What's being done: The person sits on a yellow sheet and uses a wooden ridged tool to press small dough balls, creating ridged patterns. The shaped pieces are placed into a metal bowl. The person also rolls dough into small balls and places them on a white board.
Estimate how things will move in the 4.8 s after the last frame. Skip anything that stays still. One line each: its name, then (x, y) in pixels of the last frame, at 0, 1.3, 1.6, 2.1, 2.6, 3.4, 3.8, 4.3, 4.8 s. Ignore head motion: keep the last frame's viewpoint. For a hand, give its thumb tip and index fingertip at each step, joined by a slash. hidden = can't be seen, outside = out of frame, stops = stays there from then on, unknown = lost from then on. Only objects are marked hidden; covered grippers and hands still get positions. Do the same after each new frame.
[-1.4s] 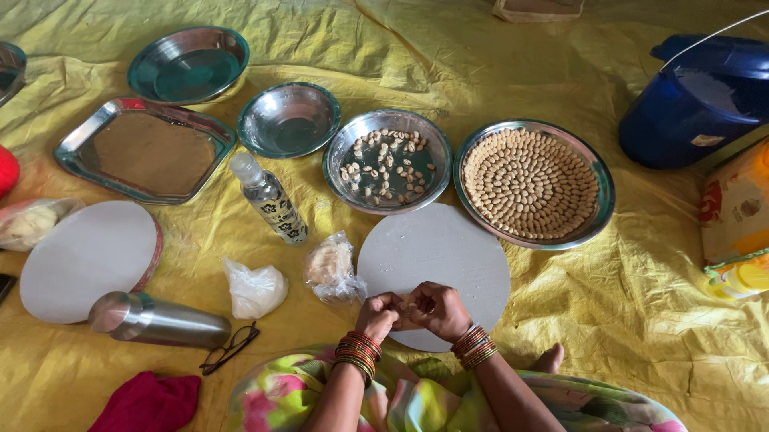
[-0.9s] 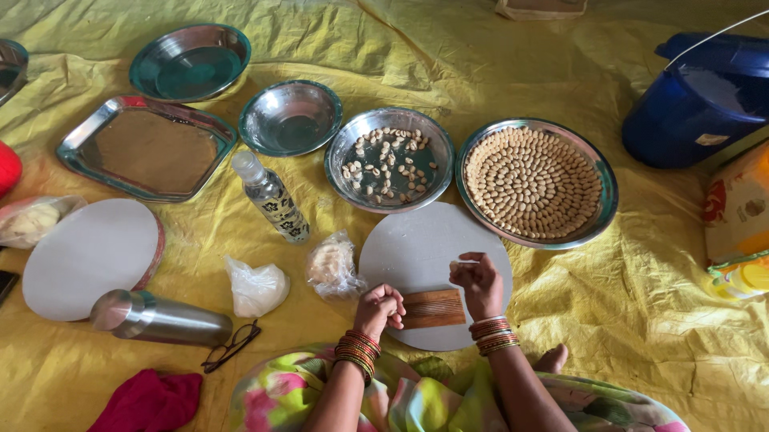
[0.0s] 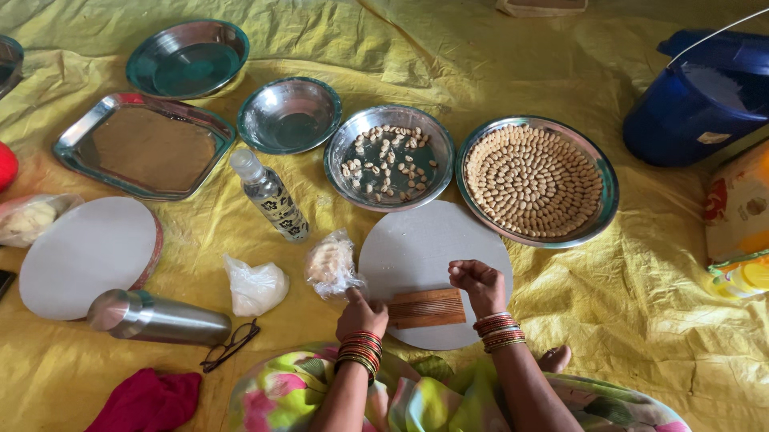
wooden ridged comb tool: (427, 308) (416, 302) (412, 299) (414, 297) (421, 298) stops
left hand: (380, 303)/(356, 297) (400, 288)/(388, 295) (400, 286)/(385, 301) (398, 285)/(383, 299) (398, 284)/(382, 301) (394, 286)/(382, 297) (390, 290)/(379, 302) (383, 289)/(375, 289) (408, 288)/(409, 283)
right hand: (455, 271)/(453, 266) (438, 296)/(431, 289) (428, 300)/(426, 295) (431, 299)/(434, 296) (446, 294)/(445, 295) (458, 292)/(452, 295) (445, 307)/(450, 300) (453, 265)/(445, 251) (403, 319)/(399, 306)

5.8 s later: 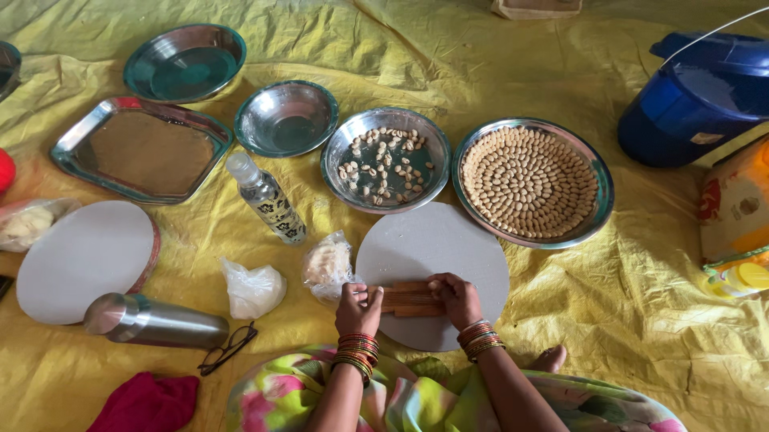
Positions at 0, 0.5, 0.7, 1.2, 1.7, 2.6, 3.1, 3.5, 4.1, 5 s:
wooden ridged comb tool: (411, 299) (412, 302) (417, 306) (404, 303) (404, 302) (410, 302) (413, 302) (416, 303) (417, 305) (429, 302)
left hand: (379, 291)/(363, 291) (379, 283)/(380, 302) (394, 288)/(385, 310) (391, 286)/(386, 290) (390, 288)/(382, 292) (390, 288)/(379, 291) (389, 289)/(378, 291) (390, 291)/(379, 293) (389, 295)/(376, 293) (391, 303)/(381, 303)
right hand: (435, 285)/(429, 280) (440, 277)/(435, 275) (440, 277)/(437, 277) (418, 302)/(416, 297) (416, 303)/(418, 297) (429, 298)/(434, 297) (440, 297)/(441, 296) (449, 296)/(449, 295) (453, 296)/(450, 296) (458, 279)/(460, 283)

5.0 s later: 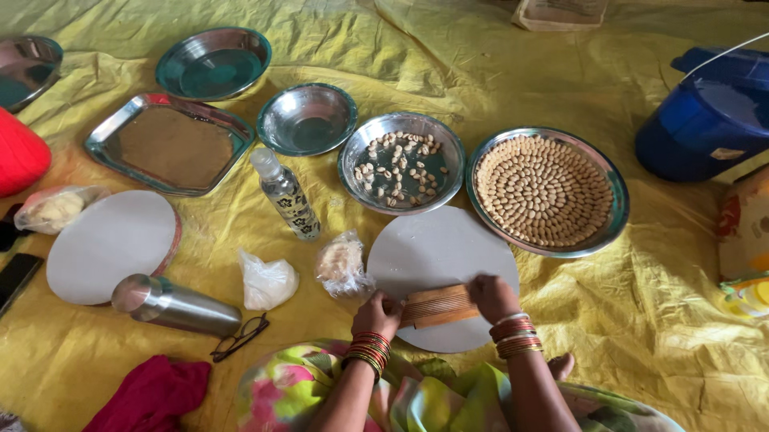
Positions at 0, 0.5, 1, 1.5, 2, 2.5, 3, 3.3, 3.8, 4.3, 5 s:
wooden ridged comb tool: (439, 306) (423, 303) (417, 306) (430, 302) (470, 293) stops
clear plastic bag of beige dough: (342, 265) (342, 265) (344, 266) (351, 274) (375, 327) (392, 329) (388, 323) (377, 328) (370, 331) (380, 328) (397, 343)
left hand: (401, 305)/(391, 304) (375, 283)/(363, 268) (351, 283)/(337, 276) (340, 282)/(334, 276) (368, 303)/(364, 298) (398, 308)/(390, 303) (396, 310)/(387, 298) (391, 315)/(385, 299) (390, 335)/(395, 313) (390, 355)/(393, 344) (450, 382)/(449, 380)
right hand: (469, 285)/(471, 289) (450, 281)/(444, 275) (433, 298)/(432, 293) (435, 322)/(432, 299) (428, 313)/(431, 294) (416, 316)/(414, 316) (422, 310)/(421, 310) (429, 322)/(437, 323) (409, 327)/(404, 314) (410, 336)/(402, 328) (384, 360)/(372, 345)

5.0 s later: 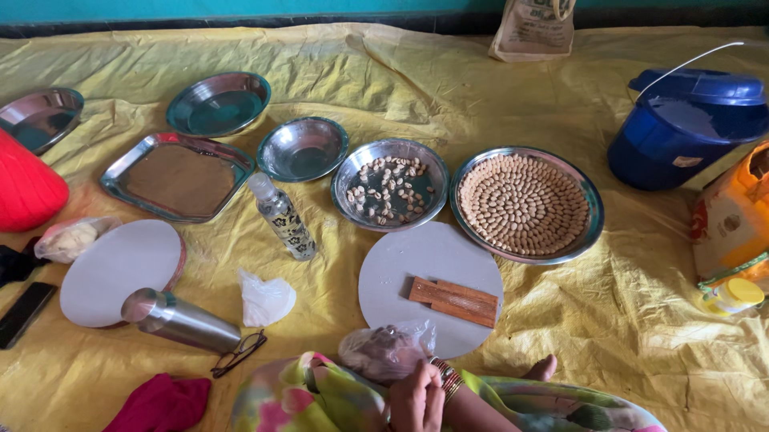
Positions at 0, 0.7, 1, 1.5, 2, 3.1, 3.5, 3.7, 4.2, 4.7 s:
clear plastic bag of beige dough: (384, 349) (419, 310) (435, 311) (434, 313) (429, 316) (434, 320) (428, 321) (408, 300) (324, 278) (336, 274)
lump of beige dough: hidden hidden hidden hidden hidden (423, 330) (426, 338) (404, 415) (477, 275) (482, 295)
left hand: (435, 382)/(434, 380) (392, 314)/(371, 281) (421, 347)/(401, 287) (416, 346)/(403, 286) (394, 321)/(406, 284) (408, 326)/(413, 292) (411, 318)/(413, 290) (392, 296)/(387, 277) (318, 275)/(305, 273) (348, 287)/(318, 269)
right hand: (375, 370)/(363, 355) (417, 303)/(421, 296) (423, 312)/(428, 290) (428, 329)/(429, 298) (403, 323)/(404, 299) (431, 329)/(423, 313) (423, 344)/(411, 334) (416, 426)/(412, 426) (501, 269)/(485, 259) (488, 276)/(486, 277)

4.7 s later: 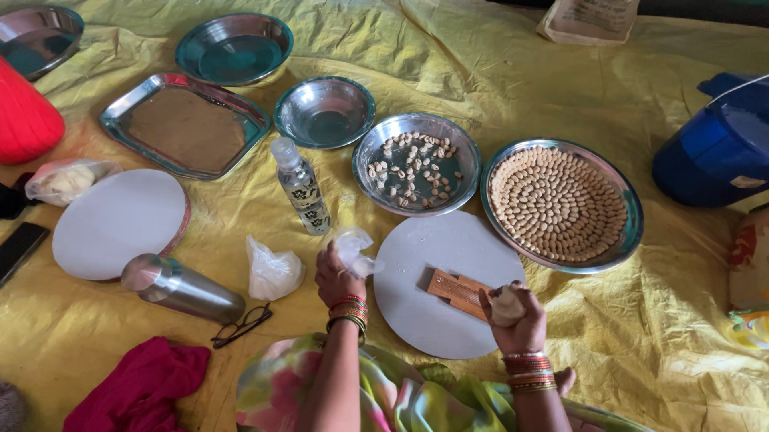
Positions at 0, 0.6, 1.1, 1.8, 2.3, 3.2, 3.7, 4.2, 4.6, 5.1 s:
wooden ridged comb tool: (466, 295) (466, 295) (466, 295) (466, 295) (466, 295) (466, 295) (466, 295) (454, 295) (421, 247) (420, 249)
lump of beige dough: (507, 305) (493, 301) (478, 299) (457, 297) (407, 292) hidden hidden hidden hidden hidden
left hand: (361, 270)/(332, 246) (358, 320)/(370, 262) (382, 312)/(373, 273) (426, 285)/(449, 301) (399, 260)/(417, 273) (391, 271)/(423, 268) (478, 340)/(483, 310) (431, 298)/(441, 271) (408, 274)/(396, 257) (410, 286)/(390, 268)
right hand: (517, 286)/(514, 286) (502, 283)/(495, 285) (472, 285)/(470, 265) (471, 277)/(464, 280) (422, 299)/(425, 270) (441, 288)/(433, 272) (507, 268)/(493, 290) (495, 271)/(481, 297) (464, 282)/(467, 277) (447, 279)/(468, 252)

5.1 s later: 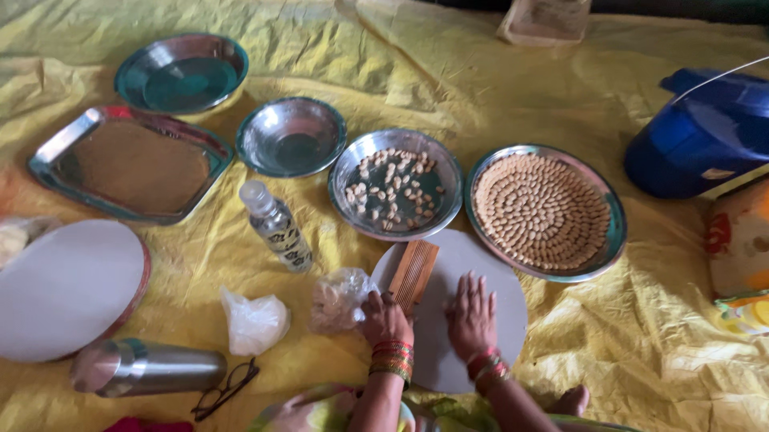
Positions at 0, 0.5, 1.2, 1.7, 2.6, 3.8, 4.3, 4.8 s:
lump of beige dough: hidden (468, 264) (462, 274) (469, 307) (453, 259) (459, 297) (441, 305) (465, 258)
left hand: (410, 320)/(386, 303) (394, 303)/(386, 299) (413, 322)/(385, 298) (418, 324)/(391, 302) (395, 303)/(377, 289) (420, 328)/(393, 294) (394, 309)/(393, 299) (418, 329)/(390, 296)
right hand: (446, 306)/(465, 275) (459, 227)/(487, 199) (471, 264)/(489, 238) (474, 318)/(482, 288) (456, 239)/(472, 207) (466, 307)/(475, 278) (440, 300)/(458, 272) (466, 212)/(486, 189)

